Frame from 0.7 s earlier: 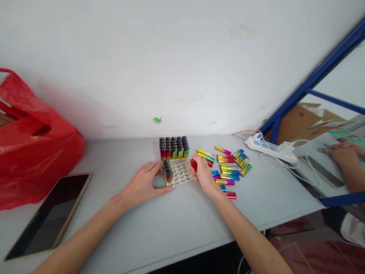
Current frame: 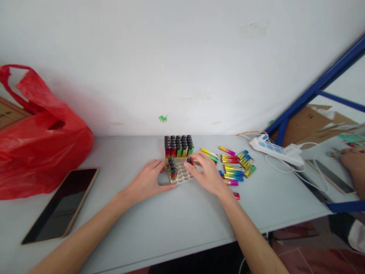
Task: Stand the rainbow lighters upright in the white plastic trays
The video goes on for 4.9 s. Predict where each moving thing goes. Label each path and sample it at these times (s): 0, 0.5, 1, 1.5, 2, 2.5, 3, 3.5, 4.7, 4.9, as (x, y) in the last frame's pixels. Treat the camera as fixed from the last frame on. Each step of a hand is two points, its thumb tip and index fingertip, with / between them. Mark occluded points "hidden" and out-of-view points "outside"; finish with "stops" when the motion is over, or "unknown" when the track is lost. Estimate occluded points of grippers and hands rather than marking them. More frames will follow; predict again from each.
red and gold lighter: (189, 162) (181, 174) (176, 177) (170, 178) stops
magenta and gold lighter: (230, 183) (230, 183) (230, 183) (229, 181) (233, 168) (193, 150) (192, 163) (193, 163) (179, 161) (178, 161)
right hand: (185, 163)/(187, 166) (173, 177)/(179, 178) (173, 175)/(186, 181) (234, 182)/(231, 180) (237, 169)/(237, 164) (188, 145)/(185, 150) (183, 159)/(189, 170) (184, 159)/(189, 169) (175, 161)/(180, 165) (176, 160)/(179, 164)

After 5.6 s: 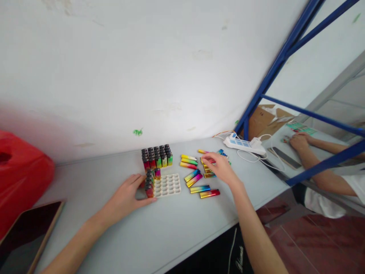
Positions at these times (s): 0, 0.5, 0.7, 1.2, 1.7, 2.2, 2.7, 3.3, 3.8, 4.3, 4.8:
blue and gold lighter: (211, 175) (211, 175) (212, 174) (208, 151) (174, 163) (170, 167) (172, 170) (168, 168) (162, 175) (159, 177) (158, 177)
right hand: (203, 159)/(201, 160) (221, 177)/(218, 172) (217, 176)/(215, 172) (218, 150)/(216, 152) (171, 149)/(172, 158) (168, 157)/(172, 174) (169, 160)/(174, 178) (168, 159)/(165, 172) (158, 173)/(161, 175) (153, 183)/(165, 186) (190, 159)/(189, 158)

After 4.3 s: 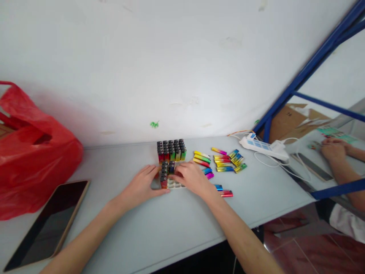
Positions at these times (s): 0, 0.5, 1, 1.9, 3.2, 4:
silver and gold lighter: (202, 154) (201, 154) (201, 149) (190, 162) (175, 171) (172, 173)
right hand: (166, 175)/(177, 179) (203, 156)/(202, 155) (201, 151)/(201, 152) (188, 155)/(192, 170) (174, 169)/(174, 170) (210, 151)/(209, 157)

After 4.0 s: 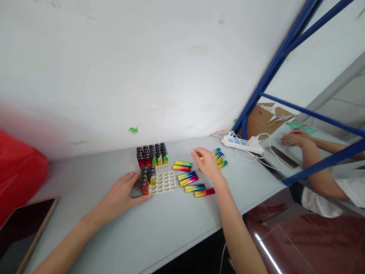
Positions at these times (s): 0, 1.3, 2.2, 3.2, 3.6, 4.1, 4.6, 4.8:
blue and gold lighter: (217, 151) (209, 155) (171, 164) (166, 169) (156, 179) (152, 182) stops
right hand: (191, 153)/(191, 158) (205, 156)/(209, 145) (162, 161)/(173, 174) (160, 169)/(165, 176) (156, 179)/(164, 185) (160, 174)/(166, 176) (198, 158)/(198, 157) (195, 150)/(198, 152)

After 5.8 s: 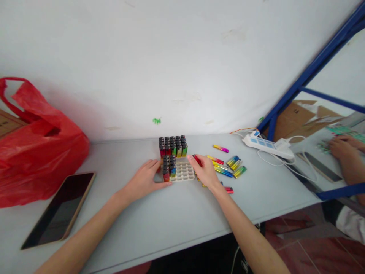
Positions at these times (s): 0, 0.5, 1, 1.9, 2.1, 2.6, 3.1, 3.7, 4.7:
red and gold lighter: (197, 160) (195, 163) (193, 163) (173, 175) stops
silver and gold lighter: (236, 164) (236, 164) (236, 164) (236, 164) (236, 164) (236, 166) (230, 165) (193, 149) (193, 162)
right hand: (189, 154)/(195, 166) (185, 160)/(194, 171) (183, 160)/(189, 168) (168, 179)/(177, 181) (173, 175)/(184, 180) (235, 168)/(232, 168) (222, 166)/(221, 166) (187, 146)/(194, 157) (184, 161)/(193, 170)

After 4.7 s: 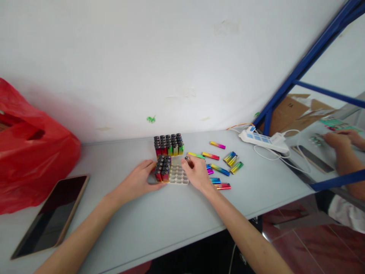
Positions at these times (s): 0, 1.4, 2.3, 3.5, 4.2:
silver and gold lighter: (189, 161) (174, 162) stops
blue and gold lighter: (220, 170) (220, 170) (228, 158) (189, 161) (176, 163)
right hand: (180, 159)/(189, 168) (220, 155)/(219, 154) (228, 153)/(226, 153) (181, 157)/(186, 166) (174, 161)/(181, 170)

